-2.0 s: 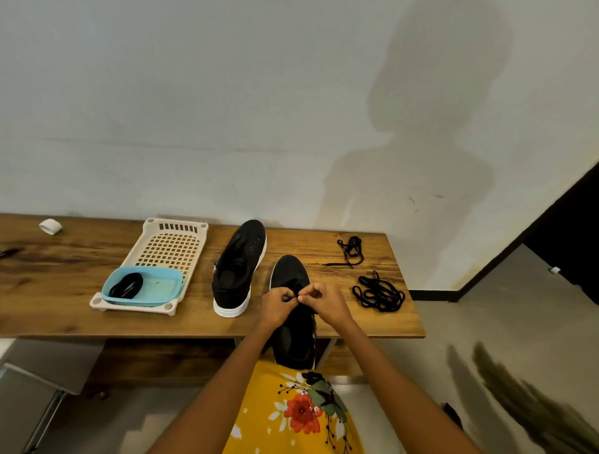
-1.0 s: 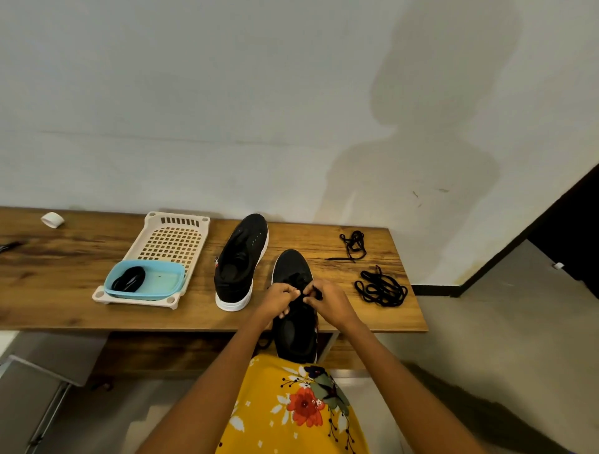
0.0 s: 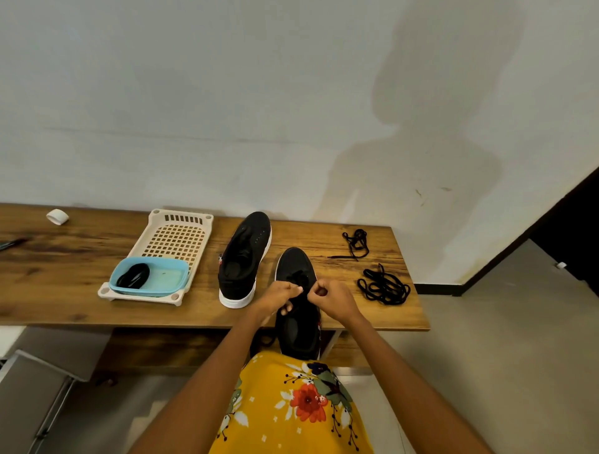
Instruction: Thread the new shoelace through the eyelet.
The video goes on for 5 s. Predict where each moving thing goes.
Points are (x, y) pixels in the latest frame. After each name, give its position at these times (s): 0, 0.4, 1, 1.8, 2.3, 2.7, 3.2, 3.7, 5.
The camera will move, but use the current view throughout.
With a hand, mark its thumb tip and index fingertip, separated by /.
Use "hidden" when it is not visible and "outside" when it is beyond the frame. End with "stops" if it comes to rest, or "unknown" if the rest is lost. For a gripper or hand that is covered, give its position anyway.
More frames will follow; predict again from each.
left hand: (301, 289)/(301, 296) (298, 292)/(299, 292) (297, 292)/(300, 289) (304, 293)/(304, 289) (303, 293)/(301, 291) (304, 293)/(304, 293) (303, 296)/(304, 294) (294, 271)/(283, 287) (305, 294)/(303, 289)
right hand: (309, 295)/(309, 299) (314, 275)/(312, 283) (307, 286)/(305, 290) (311, 304)/(315, 293) (313, 292)/(312, 284) (310, 299)/(310, 291) (310, 299)/(317, 293) (307, 295)/(303, 287) (307, 294)/(304, 294)

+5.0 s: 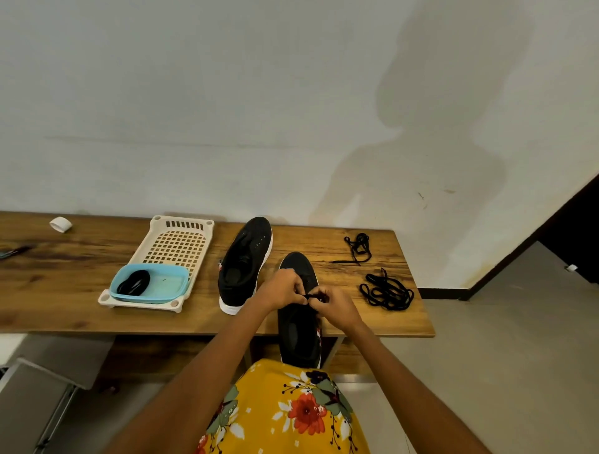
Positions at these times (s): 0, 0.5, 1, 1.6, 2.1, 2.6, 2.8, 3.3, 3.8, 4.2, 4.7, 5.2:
black shoelace: (309, 296) (306, 294) (306, 295) (298, 293) (300, 295) (298, 296) (299, 297) (299, 297) (296, 296) (300, 294) (300, 291) (304, 295)
left hand: (306, 300)/(303, 295) (295, 295)/(304, 290) (295, 294)/(304, 292) (272, 281)/(274, 282) (291, 311)/(290, 311) (294, 307)/(286, 295) (289, 314)/(283, 295) (292, 296)/(293, 298) (278, 291)/(281, 289) (293, 288)/(295, 288) (294, 282)/(291, 292) (294, 295)/(298, 290)

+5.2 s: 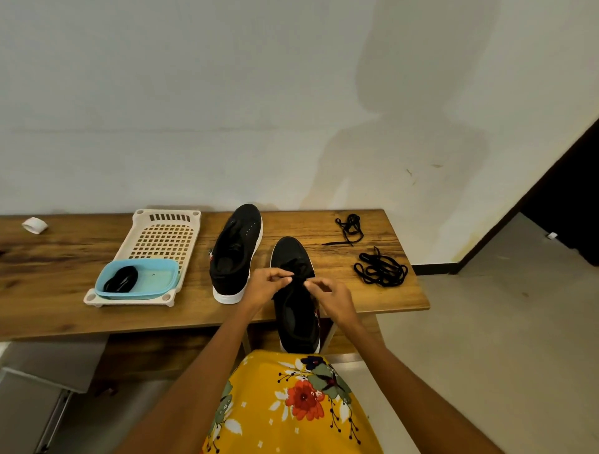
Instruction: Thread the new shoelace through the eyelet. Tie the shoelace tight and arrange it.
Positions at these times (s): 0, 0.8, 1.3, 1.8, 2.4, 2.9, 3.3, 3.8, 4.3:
black sneaker with white sole: (296, 296) (296, 296) (296, 296) (296, 296) (295, 298) (297, 267) (297, 257) (291, 258) (291, 258)
black sneaker with white sole: (235, 253) (235, 253) (235, 253) (235, 253) (235, 253) (235, 253) (235, 253) (237, 253) (229, 280)
black shoelace: (299, 278) (299, 280) (298, 284) (299, 279) (296, 277) (299, 245) (301, 236) stops
left hand: (289, 279)/(293, 274) (292, 279)/(292, 275) (284, 282)/(286, 284) (285, 273)/(285, 279) (284, 291)/(277, 279) (282, 265)/(276, 251) (285, 249)/(280, 242) (225, 254)/(215, 248) (202, 269)/(196, 263)
right hand: (307, 283)/(304, 282) (305, 282)/(304, 283) (313, 284)/(310, 291) (313, 278)/(310, 286) (291, 311)/(306, 290) (320, 259)/(318, 254) (312, 249)/(316, 246) (235, 259)/(251, 243) (228, 267)/(237, 249)

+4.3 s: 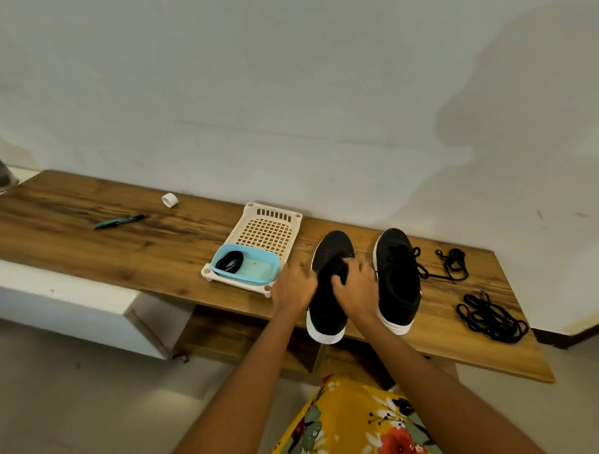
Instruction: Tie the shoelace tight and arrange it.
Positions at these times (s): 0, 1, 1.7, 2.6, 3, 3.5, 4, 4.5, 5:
black sneaker with white sole: (328, 286) (333, 292) (333, 292) (333, 292) (333, 292) (333, 292) (333, 288) (330, 289) (321, 299)
black shoelace: (229, 262) (294, 225) (401, 171) (361, 245) (369, 258) (367, 263) (370, 280) (363, 281) (361, 278)
left hand: (311, 270)/(303, 263) (322, 178)/(328, 187) (377, 173)/(386, 185) (349, 236)/(351, 227) (372, 223)/(368, 218) (353, 240)/(352, 236) (334, 263)/(342, 257) (349, 255)/(348, 257) (331, 263)/(332, 261)
right hand: (336, 274)/(345, 258) (284, 221)/(297, 200) (438, 148)/(412, 157) (374, 235)/(374, 234) (361, 245)/(362, 241) (451, 214)/(430, 216) (409, 244)/(398, 238) (356, 258)/(353, 254) (365, 245)/(367, 248)

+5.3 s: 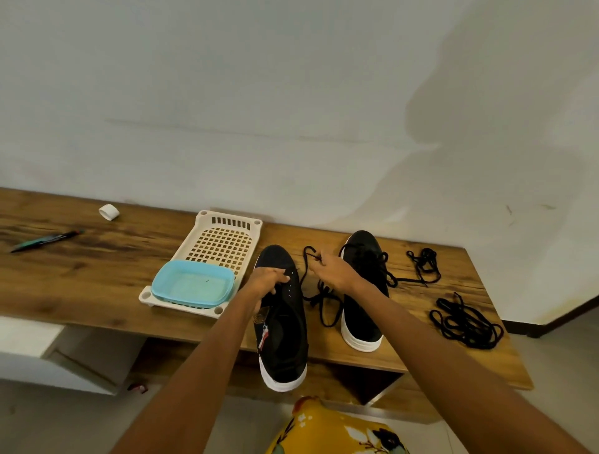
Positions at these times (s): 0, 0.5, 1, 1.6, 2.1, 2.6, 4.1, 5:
black shoelace: (321, 290) (319, 292) (318, 292) (320, 294) (318, 294) (305, 266) (314, 284) (316, 288)
left hand: (286, 277)/(286, 271) (286, 278)/(288, 273) (286, 279)/(287, 273) (284, 276)/(292, 270) (281, 267)/(284, 269) (301, 266)/(302, 267) (284, 258)/(287, 262) (264, 281)/(268, 278)
right hand: (310, 259)/(312, 263) (297, 269)/(294, 267) (298, 269)/(296, 270) (293, 277)/(297, 269) (284, 270)/(285, 274) (275, 172)/(271, 180) (298, 254)/(297, 258) (309, 256)/(309, 260)

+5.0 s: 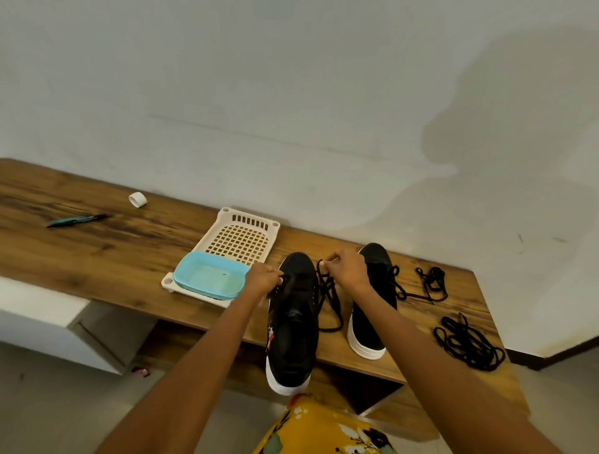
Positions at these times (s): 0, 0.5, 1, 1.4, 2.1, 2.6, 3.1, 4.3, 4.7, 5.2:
black sneaker with white sole: (293, 322) (293, 329) (295, 329) (299, 333) (300, 330) (300, 333) (300, 329) (308, 335) stops
black shoelace: (328, 292) (330, 283) (331, 283) (336, 304) (320, 206) (301, 235) (299, 229) (292, 268) (345, 209) (407, 141)
left hand: (279, 280)/(283, 278) (279, 289)/(285, 281) (285, 276)/(290, 284) (282, 268)/(285, 274) (297, 267)/(297, 273) (306, 200)/(308, 200) (295, 278)/(302, 274) (276, 242)/(281, 243) (335, 141)/(339, 150) outside/(452, 14)
right hand: (324, 261)/(325, 265) (297, 286)/(293, 289) (303, 283)/(299, 290) (294, 270)/(294, 268) (366, 102)/(360, 107) (297, 234)/(301, 248) (297, 181)/(295, 189) (331, 293)/(339, 296) (376, 144)/(393, 144) outside

